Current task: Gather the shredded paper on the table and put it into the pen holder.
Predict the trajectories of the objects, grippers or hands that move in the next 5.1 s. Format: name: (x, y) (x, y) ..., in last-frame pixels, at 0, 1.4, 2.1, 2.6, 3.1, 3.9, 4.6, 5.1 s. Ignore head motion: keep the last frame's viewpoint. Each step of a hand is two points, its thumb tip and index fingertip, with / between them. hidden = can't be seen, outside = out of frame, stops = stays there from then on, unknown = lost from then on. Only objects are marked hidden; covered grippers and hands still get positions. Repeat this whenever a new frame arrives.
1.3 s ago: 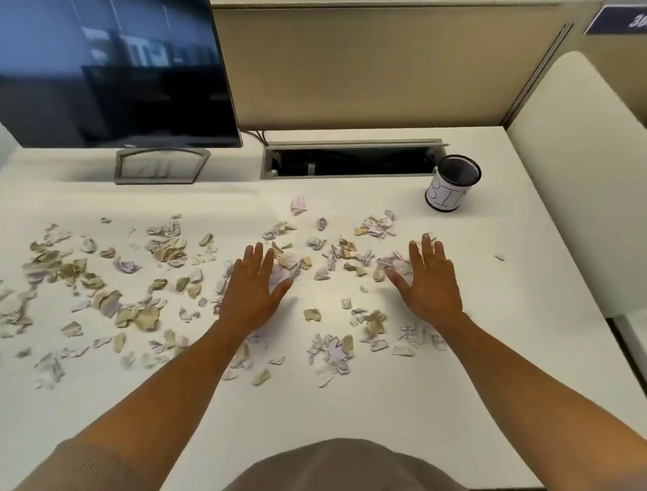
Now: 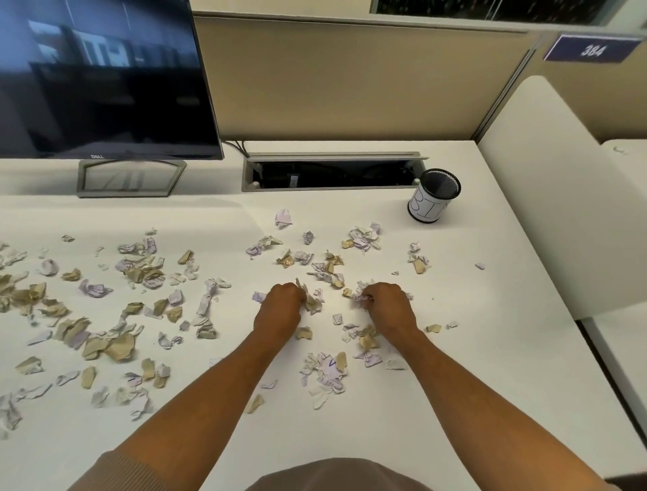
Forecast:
bunch of paper scraps: (308, 297) (445, 183) hidden hidden hidden hidden hidden hidden
bunch of paper scraps: (360, 295) (466, 173) (444, 180) hidden hidden hidden hidden hidden
bunch of paper scraps: hidden hidden hidden hidden (335, 276) (347, 296) (363, 322) (365, 319)
bunch of paper scraps: (362, 238) (362, 238) (362, 238) (362, 238) (355, 242) (383, 299) (376, 309) (378, 306)
left hand: (294, 306)/(304, 304) (449, 183)/(450, 179) (424, 169)/(434, 168) (378, 209)/(376, 206) (339, 252)/(320, 239) (347, 287)/(328, 270) (370, 344)/(370, 301) (360, 321)/(368, 318)
right hand: (370, 300)/(365, 304) (465, 176)/(469, 174) (463, 168)/(450, 167) (442, 192)/(434, 189) (363, 247)/(365, 225) (407, 262)/(412, 244) (384, 328)/(374, 297) (394, 313)/(384, 313)

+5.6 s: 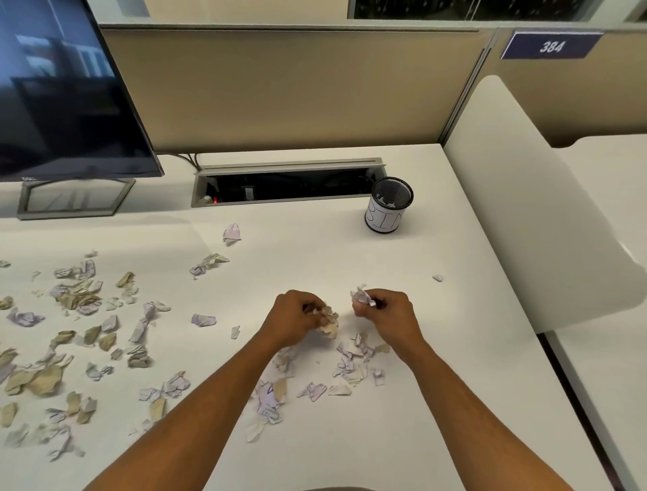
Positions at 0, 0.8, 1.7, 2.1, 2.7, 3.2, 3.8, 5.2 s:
bunch of paper scraps: (327, 321) (399, 189) hidden hidden hidden hidden hidden hidden
bunch of paper scraps: (362, 298) (431, 205) (389, 194) stops
bunch of paper scraps: hidden hidden hidden (274, 348) (274, 348) (274, 348) (286, 375) (322, 365)
bunch of paper scraps: (356, 359) (356, 359) (356, 359) (356, 359) (356, 359) (344, 368) (333, 360) (348, 355)
left hand: (323, 320)/(325, 313) (400, 187)/(399, 182) (375, 190)/(375, 185) (364, 199)/(365, 192) (348, 301)/(346, 286) (338, 360)/(345, 340) (310, 400)/(289, 342) (302, 363)/(315, 362)
right hand: (353, 306)/(355, 302) (421, 207)/(423, 200) (395, 190)/(392, 176) (435, 199)/(415, 188) (401, 300)/(414, 280) (355, 370)/(353, 333) (331, 394)/(353, 343) (351, 373)/(341, 368)

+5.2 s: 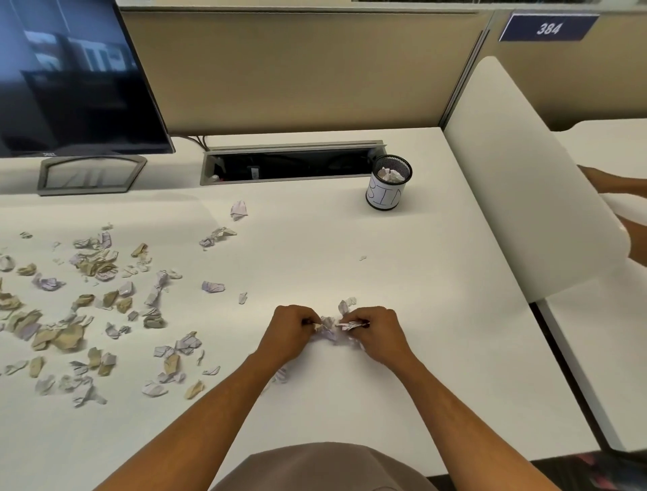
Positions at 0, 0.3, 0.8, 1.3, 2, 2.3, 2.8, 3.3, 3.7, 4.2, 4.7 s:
bunch of paper scraps: (323, 326) (337, 286) (392, 167) (398, 176) (395, 174) (393, 173) (391, 172) hidden hidden hidden hidden
bunch of paper scraps: (349, 320) (373, 286) (407, 240) (409, 236) (413, 224) (420, 206) (421, 149) (386, 168) hidden hidden hidden
left hand: (305, 325)/(318, 325) (332, 289)/(334, 287) (389, 177)/(386, 177) (402, 175)/(395, 163) (392, 169)/(392, 171) (393, 173)/(391, 177) (378, 151)/(388, 154) (373, 162)/(376, 159) stops
right hand: (351, 333)/(342, 328) (366, 292)/(367, 286) (404, 238)/(404, 229) (405, 235)/(406, 227) (411, 222)/(411, 215) (418, 206)/(418, 197) (416, 151)/(419, 143) (394, 168)/(381, 162) (385, 174)/(380, 174) (378, 175)/(378, 176) (394, 177)/(388, 183)

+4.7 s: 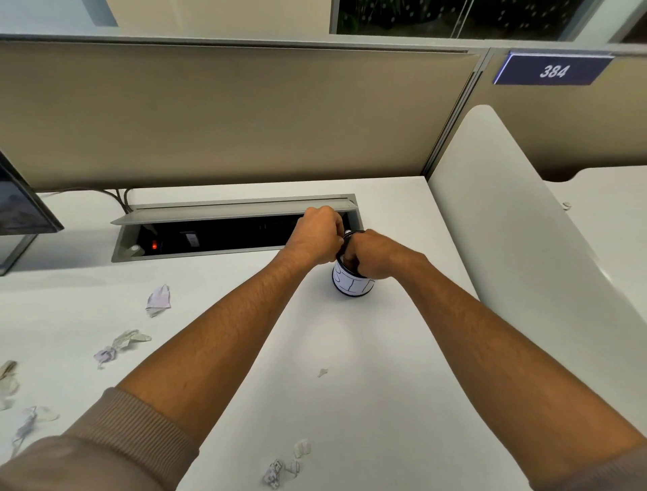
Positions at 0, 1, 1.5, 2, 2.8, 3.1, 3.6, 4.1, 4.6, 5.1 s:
left hand: (338, 239)/(341, 239) (261, 299)/(266, 292) (205, 476)/(207, 414) outside/(194, 485) outside outside/(2, 446) outside outside outside outside
right hand: (363, 263)/(355, 274) (333, 309)/(325, 299) (271, 446)/(293, 382) outside/(220, 486) outside/(142, 489) outside/(150, 475) outside outside outside outside

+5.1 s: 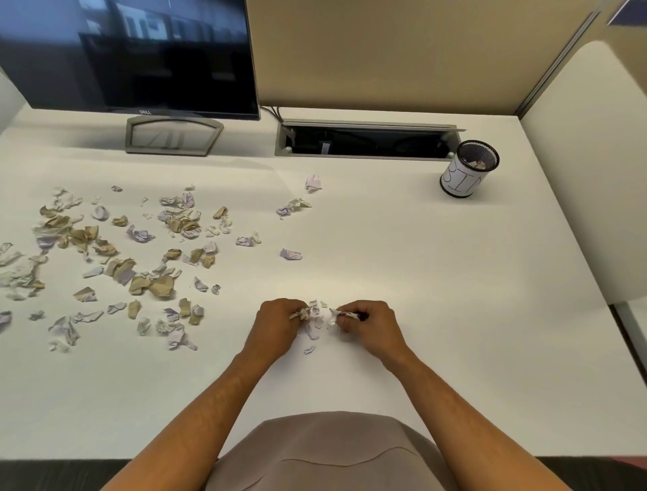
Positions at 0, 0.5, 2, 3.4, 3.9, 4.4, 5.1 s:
bunch of paper scraps: (309, 314) (351, 266) hidden hidden hidden hidden hidden
bunch of paper scraps: (338, 316) (398, 276) (531, 157) (478, 150) (469, 156) hidden hidden
left hand: (300, 318)/(303, 324) (356, 269)/(357, 271) (475, 157)/(474, 157) (462, 145)/(465, 141) (460, 146)/(460, 140) stops
right hand: (339, 321)/(336, 315) (396, 280)/(394, 273) (526, 159)/(528, 156) (485, 147)/(481, 143) (473, 153)/(468, 149) (458, 160)/(456, 159) (474, 153)/(466, 160)

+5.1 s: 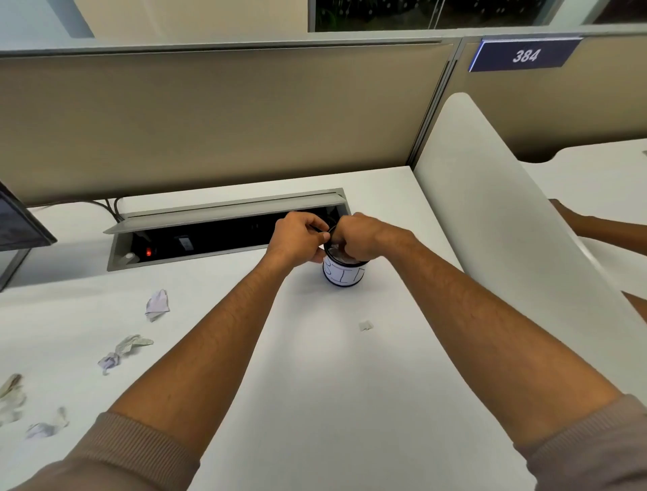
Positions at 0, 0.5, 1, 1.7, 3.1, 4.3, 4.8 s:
pile of paper scraps: hidden hidden hidden hidden (49, 393) outside outside
left hand: (327, 235)/(325, 230) (270, 278)/(272, 277) (258, 401)/(251, 370) outside/(151, 466) (18, 398)/(28, 367) outside/(61, 456) outside
right hand: (343, 246)/(339, 252) (387, 283)/(377, 269) (328, 394)/(343, 341) outside/(244, 453) (108, 349)/(136, 306) outside/(98, 438) outside/(145, 490)

